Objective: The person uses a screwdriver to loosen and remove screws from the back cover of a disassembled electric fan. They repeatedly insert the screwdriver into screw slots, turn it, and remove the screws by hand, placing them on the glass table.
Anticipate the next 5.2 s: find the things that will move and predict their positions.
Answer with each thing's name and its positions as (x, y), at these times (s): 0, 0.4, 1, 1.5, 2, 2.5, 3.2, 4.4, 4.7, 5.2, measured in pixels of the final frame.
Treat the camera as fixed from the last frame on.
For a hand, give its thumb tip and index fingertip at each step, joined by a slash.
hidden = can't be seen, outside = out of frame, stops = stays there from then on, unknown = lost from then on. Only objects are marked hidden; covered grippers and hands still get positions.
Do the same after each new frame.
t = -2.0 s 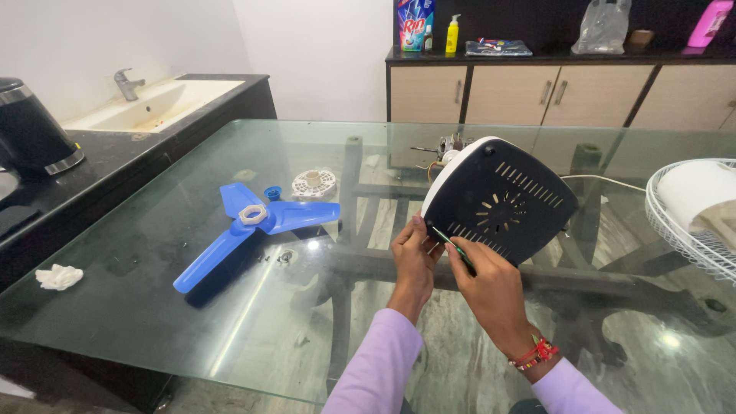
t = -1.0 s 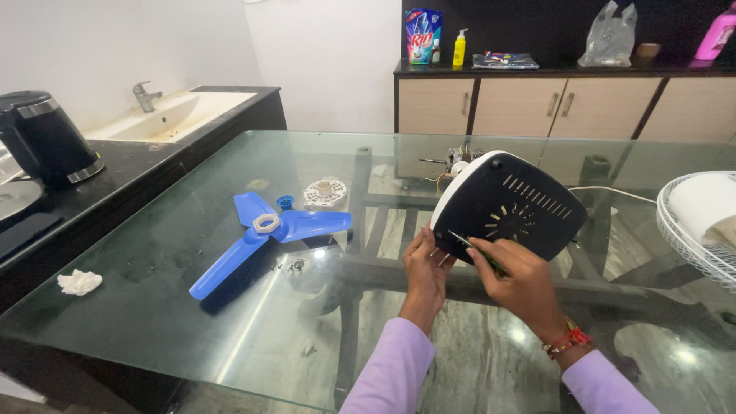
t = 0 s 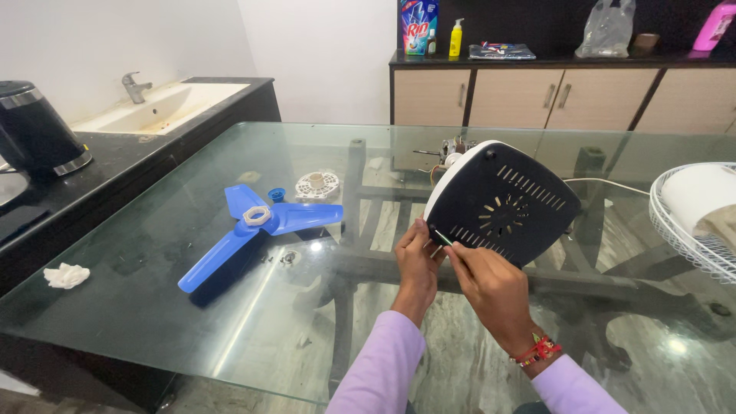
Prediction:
green-handled screwdriver: (453, 247) (450, 242) (479, 251) (468, 257) (464, 255) (455, 233) (477, 252) (458, 254) (449, 233) (478, 254)
right hand: (449, 255)/(457, 247) (471, 259)/(455, 241) (467, 252)/(471, 238) (457, 259)/(462, 244) (453, 260)/(457, 242) (474, 257)/(454, 234) (471, 260)/(465, 256) (458, 266)/(456, 249) (473, 254)/(459, 234) (468, 259)/(474, 239)

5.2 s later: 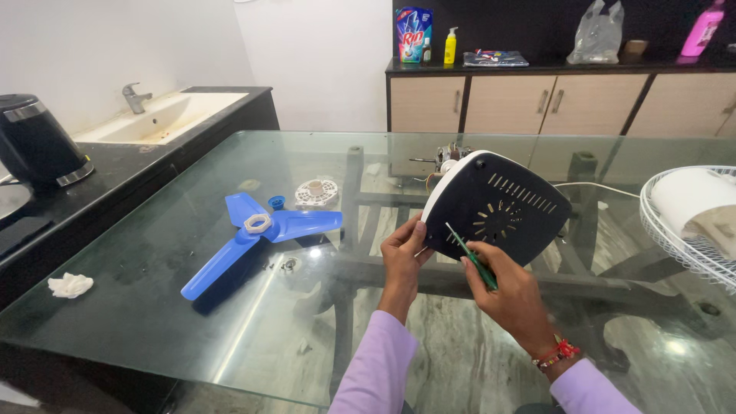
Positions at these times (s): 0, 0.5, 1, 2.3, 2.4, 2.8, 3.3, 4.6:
green-handled screwdriver: (474, 259) (463, 260) (466, 268) (467, 267) (467, 268) (454, 257) (449, 255) (467, 265)
right hand: (464, 264)/(469, 244) (461, 271)/(466, 249) (457, 271)/(463, 257) (457, 270)/(463, 257) (456, 268)/(463, 255) (455, 266)/(457, 252) (461, 272)/(454, 254) (459, 277)/(466, 255)

